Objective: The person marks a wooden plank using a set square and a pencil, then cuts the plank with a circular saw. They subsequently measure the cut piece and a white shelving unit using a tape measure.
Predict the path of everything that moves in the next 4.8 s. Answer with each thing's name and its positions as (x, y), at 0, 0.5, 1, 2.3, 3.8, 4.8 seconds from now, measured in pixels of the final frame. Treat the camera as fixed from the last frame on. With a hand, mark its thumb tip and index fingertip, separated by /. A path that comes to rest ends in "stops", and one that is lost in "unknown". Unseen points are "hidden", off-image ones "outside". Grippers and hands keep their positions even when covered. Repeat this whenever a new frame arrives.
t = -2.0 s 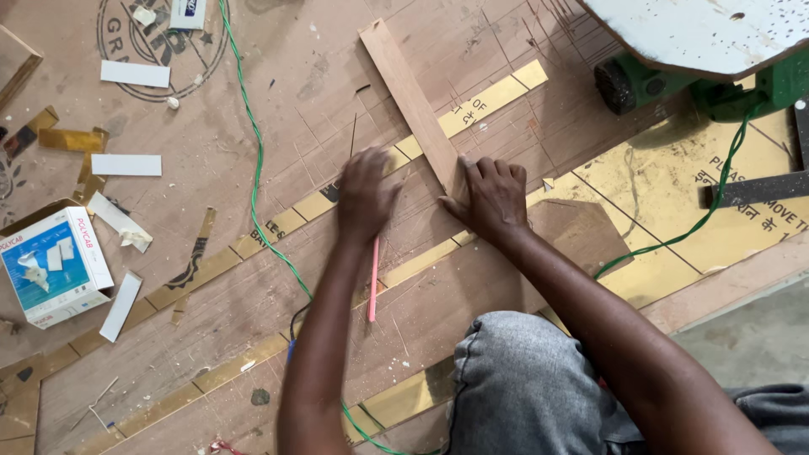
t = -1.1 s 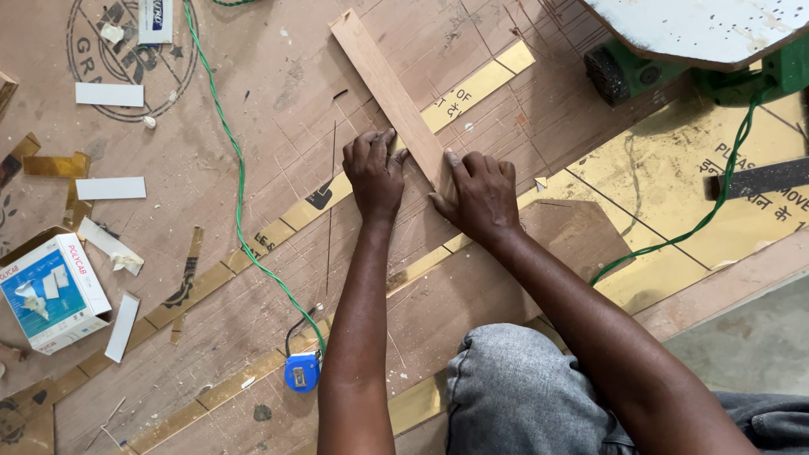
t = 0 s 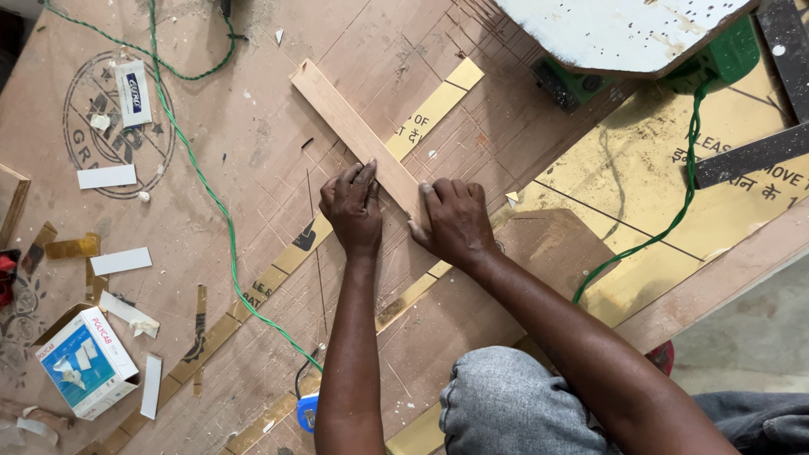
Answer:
narrow wooden plank: (358, 135) (358, 137) (357, 136) (354, 134) (370, 150) (362, 150)
green circular saw: (645, 44) (645, 44) (645, 44) (645, 44) outside (450, 158)
left hand: (378, 183)/(373, 162) (379, 183)/(374, 163) (379, 183)/(374, 163) (413, 208)/(371, 151) (402, 193)/(374, 146) (429, 210)/(372, 148)
right hand: (412, 224)/(428, 183) (417, 223)/(429, 184) (420, 220)/(430, 185) (420, 220)/(429, 188) (708, 12)/(668, 35) (492, 144)/(480, 116)

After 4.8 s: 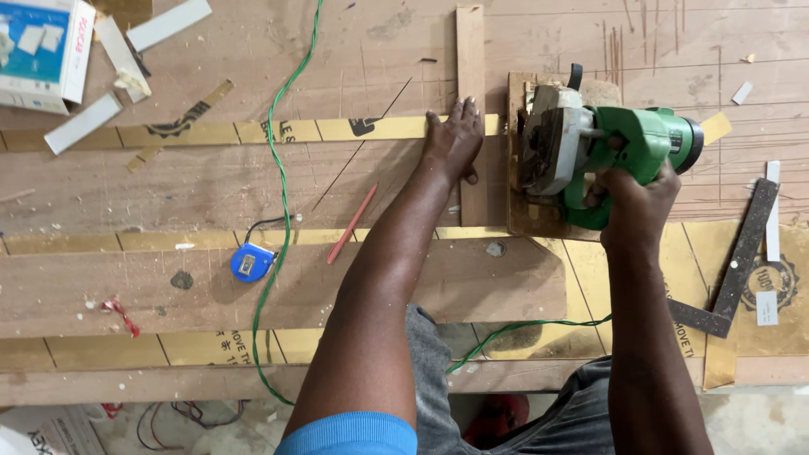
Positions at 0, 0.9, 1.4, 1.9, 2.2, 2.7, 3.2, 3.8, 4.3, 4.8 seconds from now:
narrow wooden plank: (470, 101) (483, 112) (488, 117) stops
green circular saw: (600, 149) (548, 147) (540, 145) (542, 145) (541, 147) (542, 144) (542, 141) (543, 135) (543, 131) (543, 125)
left hand: (474, 185)/(476, 107) (453, 134)/(485, 103) (463, 141)/(488, 108) (464, 138)/(487, 104) (464, 143)/(488, 110) (448, 124)/(488, 104) (452, 126)/(490, 112) (466, 140)/(487, 112) (465, 145)/(488, 114) (459, 127)/(479, 107)
right hand: (608, 168)/(617, 145) (560, 184)/(567, 159) (558, 172)/(559, 160) (558, 175)/(558, 155) (558, 175)/(560, 162) (557, 172)/(558, 160) (557, 168)/(559, 154) (558, 160)/(559, 147) (558, 156)/(560, 145) (558, 149)/(560, 134)

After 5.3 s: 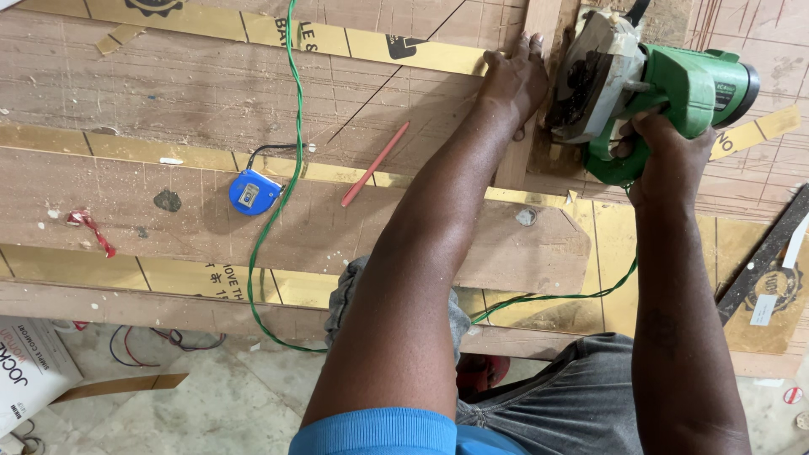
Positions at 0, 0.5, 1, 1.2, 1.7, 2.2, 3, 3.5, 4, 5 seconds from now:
narrow wooden plank: (533, 67) (533, 67) (534, 68) (534, 69) (533, 68) (538, 73) (549, 66) (544, 68) (536, 85) (536, 85)
green circular saw: (641, 83) (644, 78) (647, 71) (648, 69) (649, 63) (699, 84) (736, 186) (745, 197) (726, 182) (726, 182)
short gold laminate piece: (753, 133) (753, 133) (753, 133) (753, 133) (753, 133) (753, 133) (753, 133) (753, 133) (753, 133) (618, 112)
left hand: (484, 68)/(530, 53) (500, 109)/(514, 66) (496, 102)/(510, 71) (494, 90)/(510, 65) (503, 108)/(501, 78) (510, 135)/(545, 48) (502, 110)/(542, 48) (504, 103)/(540, 47) (436, 216)/(455, 151) (415, 230)/(419, 179)
right hand: (643, 116)/(649, 99) (644, 107)/(649, 91) (647, 99)/(651, 85) (648, 96)/(651, 83) (651, 93)/(656, 82) (792, 102)/(772, 97) (752, 241)/(747, 231) (742, 252)/(736, 239) (615, 327)/(613, 321) (606, 141)/(614, 144)

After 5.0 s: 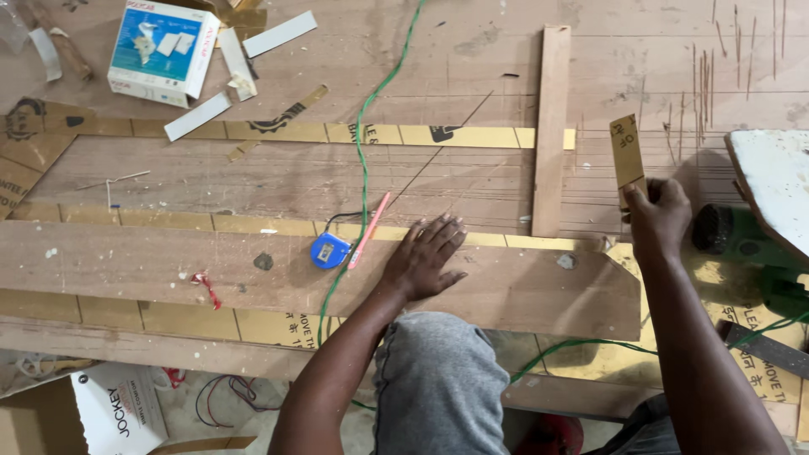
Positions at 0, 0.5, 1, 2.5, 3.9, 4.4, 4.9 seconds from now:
narrow wooden plank: (551, 130) (551, 130) (564, 113) (651, 163) (650, 202) (650, 202) (665, 180)
long gold laminate strip: (360, 133) (360, 133) (360, 133) (360, 133) (397, 148) (388, 156) (421, 136)
left hand: (463, 275)/(462, 231) (460, 272)/(459, 230) (460, 271)/(458, 230) (460, 307)/(438, 236) (466, 310)/(440, 240) stops
right hand: (629, 187)/(638, 189) (496, 50)/(508, 48) (565, 177)/(597, 142) (620, 224)/(638, 194) (595, 151)/(595, 149) (591, 177)/(589, 174) (627, 166)/(670, 143)

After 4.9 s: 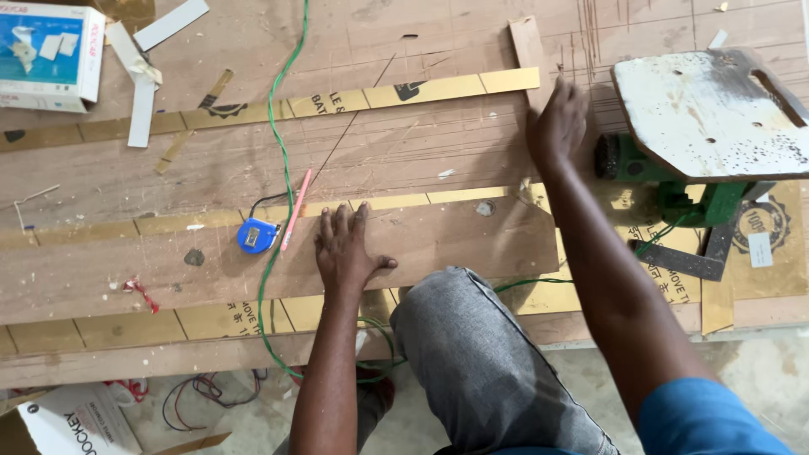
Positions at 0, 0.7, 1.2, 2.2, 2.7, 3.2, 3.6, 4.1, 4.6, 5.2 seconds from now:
narrow wooden plank: (540, 111) (543, 111) (542, 114) (563, 118) stops
blue tape measure: (257, 235) (257, 235) (263, 235) (263, 233) (381, 190) (430, 193) (380, 187) (319, 137) (345, 94) (367, 94)
left hand: (396, 268)/(362, 203) (377, 242)/(353, 202) (280, 239)/(242, 221) (284, 231)/(239, 217) (405, 196)/(366, 164) (452, 206)/(428, 169) (397, 195)/(373, 173) (324, 136)/(320, 130) (351, 94)/(346, 90) (372, 90)/(368, 86)
right hand: (528, 108)/(562, 80) (535, 164)/(554, 139) (539, 165)/(547, 144) (508, 94)/(493, 85) (463, 150)/(455, 136) (455, 192)/(456, 185) (492, 147)/(490, 151) (536, 87)/(532, 87) (531, 82)/(532, 73) (524, 89)/(526, 85)

